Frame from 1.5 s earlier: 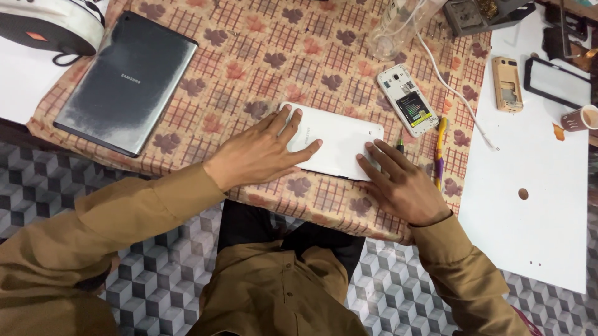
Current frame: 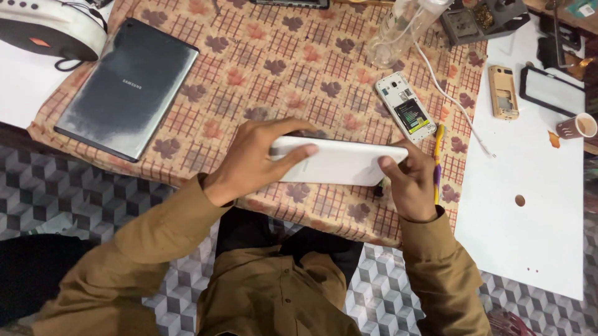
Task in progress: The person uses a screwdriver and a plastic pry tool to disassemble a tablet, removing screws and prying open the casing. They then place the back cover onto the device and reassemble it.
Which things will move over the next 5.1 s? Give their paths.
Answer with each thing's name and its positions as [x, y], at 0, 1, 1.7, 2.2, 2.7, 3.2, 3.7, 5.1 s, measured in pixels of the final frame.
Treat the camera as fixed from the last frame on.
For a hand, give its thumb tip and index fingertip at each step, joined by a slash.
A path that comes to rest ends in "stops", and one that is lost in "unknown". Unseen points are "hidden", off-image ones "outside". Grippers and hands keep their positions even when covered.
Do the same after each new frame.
white tablet: [338, 161] [330, 132] [356, 133] [365, 152] [369, 138] [356, 142] [356, 129] [323, 132]
left hand: [311, 153]/[311, 135] [316, 127]/[312, 101] [349, 126]/[354, 108] [351, 153]/[360, 138] [350, 155]/[352, 123] [320, 147]/[322, 139] [315, 128]/[314, 118] [287, 124]/[300, 132]
right hand: [382, 156]/[383, 158] [371, 162]/[371, 151] [349, 165]/[351, 158] [386, 160]/[393, 140] [417, 137]/[420, 126] [416, 133]/[420, 107] [423, 119]/[407, 119] [370, 146]/[357, 134]

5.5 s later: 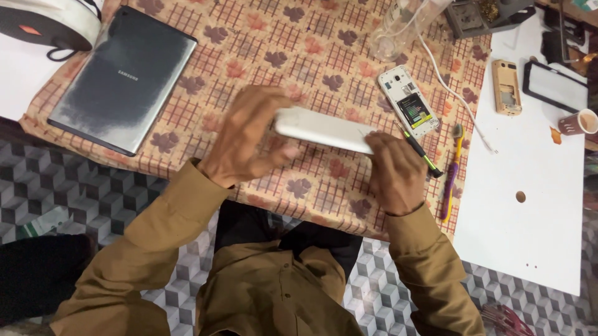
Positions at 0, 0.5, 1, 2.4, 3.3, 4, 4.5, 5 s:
white tablet: [327, 131] [350, 124] [396, 138] [355, 132] [332, 136] [383, 143] [401, 129] [343, 114]
left hand: [289, 149]/[288, 114] [317, 113]/[319, 110] [366, 144]/[368, 124] [311, 135]/[320, 120] [302, 139]/[312, 116] [359, 155]/[357, 125] [349, 146]/[359, 118] [315, 112]/[322, 108]
right hand: [374, 141]/[371, 135] [384, 143]/[385, 138] [415, 144]/[422, 131] [390, 145]/[394, 136] [360, 144]/[374, 135] [388, 144]/[395, 133] [458, 131]/[446, 123] [397, 137]/[414, 110]

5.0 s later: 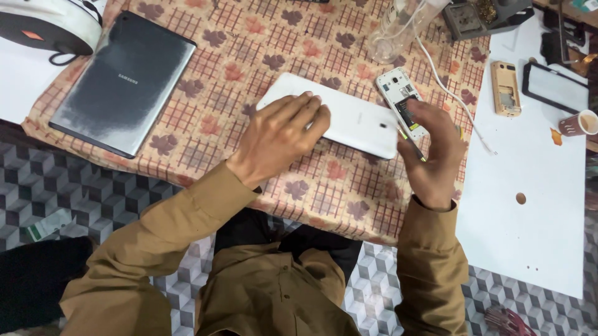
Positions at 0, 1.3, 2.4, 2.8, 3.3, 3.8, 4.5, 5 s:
white tablet: [332, 116] [304, 134] [301, 80] [256, 92] stops
dark Samsung tablet: [123, 83] [123, 83] [123, 83] [123, 82] [136, 75] [212, 59] [315, 129] [358, 126]
dark tablet back cover: [123, 83] [123, 83] [123, 83] [123, 82] [136, 75] hidden hidden [358, 126]
left hand: [311, 114]/[318, 109] [308, 168]/[318, 122] [306, 119]/[284, 71] [211, 64]/[199, 25] [220, 58]/[209, 45] outside [279, 33]/[274, 53] [320, 91]/[316, 69]
right hand: [393, 138]/[408, 112] [352, 174]/[351, 152] [362, 143]/[356, 123] [364, 143]/[358, 126] [364, 145]/[358, 127] [364, 137]/[370, 95] [338, 179]/[339, 147] [393, 164]/[415, 152]

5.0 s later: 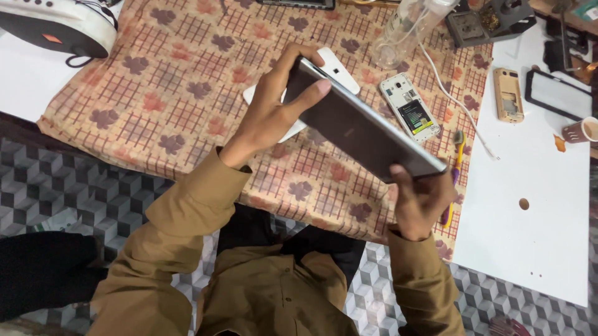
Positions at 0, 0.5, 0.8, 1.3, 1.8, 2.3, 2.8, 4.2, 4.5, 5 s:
dark Samsung tablet: [360, 126] [351, 119] [332, 120] [324, 130] [324, 124] [326, 129] [340, 134] [332, 133] [330, 140] [320, 146]
dark tablet back cover: [360, 126] [351, 119] [332, 120] [325, 130] [325, 124] [327, 129] [343, 130] [338, 127] [348, 115] [363, 101]
left hand: [323, 92]/[318, 71] [276, 100]/[318, 94] [261, 90]/[299, 86] [267, 95]/[294, 89] [257, 98]/[287, 65] [268, 98]/[284, 65] [335, 135]/[289, 72] [341, 162]/[296, 78] [332, 160]/[290, 78] [315, 149]/[319, 132]
right hand: [394, 165]/[416, 153] [390, 155]/[416, 129] [379, 163]/[393, 137] [349, 191]/[379, 140] [327, 203]/[346, 133] [335, 182]/[345, 133] [364, 184]/[363, 133] [372, 181]/[367, 157] [387, 157]/[383, 134] [396, 128]/[401, 98]

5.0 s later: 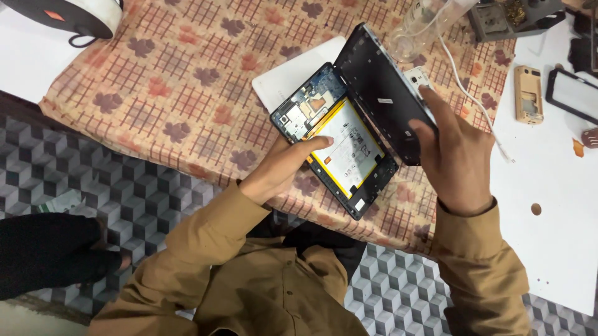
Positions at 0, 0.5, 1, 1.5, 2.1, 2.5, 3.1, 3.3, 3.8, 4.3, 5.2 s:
dark Samsung tablet: [335, 140] [329, 164] [331, 178] [337, 179] [353, 176] [356, 175] [361, 170] [361, 170] [364, 169] [363, 166] [360, 166]
dark tablet back cover: [385, 95] [379, 70] [296, 51] [291, 55] stops
yellow and purple toothbrush: [465, 178] [465, 178] [465, 178] [465, 178] [465, 178] [465, 178] [465, 178] [467, 175] [487, 177] [352, 189] [336, 194]
left hand: [327, 143]/[332, 124] [325, 178]/[327, 148] [324, 196]/[325, 175] [333, 205]/[340, 195] [301, 209]/[297, 160] [307, 217]/[311, 143] [310, 207]/[316, 140] [312, 205]/[315, 143] [320, 198]/[320, 135] [315, 199]/[317, 135] [320, 198]/[321, 128]
right hand: [416, 125]/[424, 94] [424, 74]/[430, 51] [332, 42]/[336, 22] [358, 239]/[353, 154] [385, 227]/[373, 149] [389, 222]/[372, 146] [439, 179]/[445, 157] [474, 170]/[489, 160] [492, 183]/[491, 172] [367, 207]/[362, 185] [342, 239]/[348, 200]

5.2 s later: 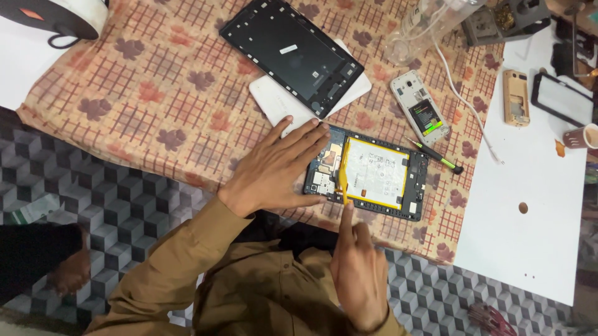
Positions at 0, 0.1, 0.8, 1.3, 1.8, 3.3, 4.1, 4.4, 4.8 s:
dark Samsung tablet: [364, 172] [366, 172] [364, 174] [368, 175] [367, 175] [369, 173] [372, 173] [371, 174] [380, 173]
yellow and purple toothbrush: [346, 203] [346, 191] [344, 161] [336, 141] [334, 143] [380, 223] [410, 229] [409, 228] [429, 214]
left hand: [324, 203]/[325, 133] [323, 204]/[324, 133] [320, 205]/[324, 134] [318, 205]/[313, 136] [318, 205]/[314, 138] [307, 201]/[326, 139] [312, 204]/[326, 140] [312, 204]/[325, 144] [317, 177]/[327, 141]
right hand: [345, 243]/[351, 204] [345, 227]/[353, 188] [345, 198]/[351, 162] [340, 183]/[341, 148] [335, 183]/[339, 149] [402, 242]/[382, 219] [428, 246]/[413, 224] [427, 242]/[411, 222] [436, 231]/[436, 211]

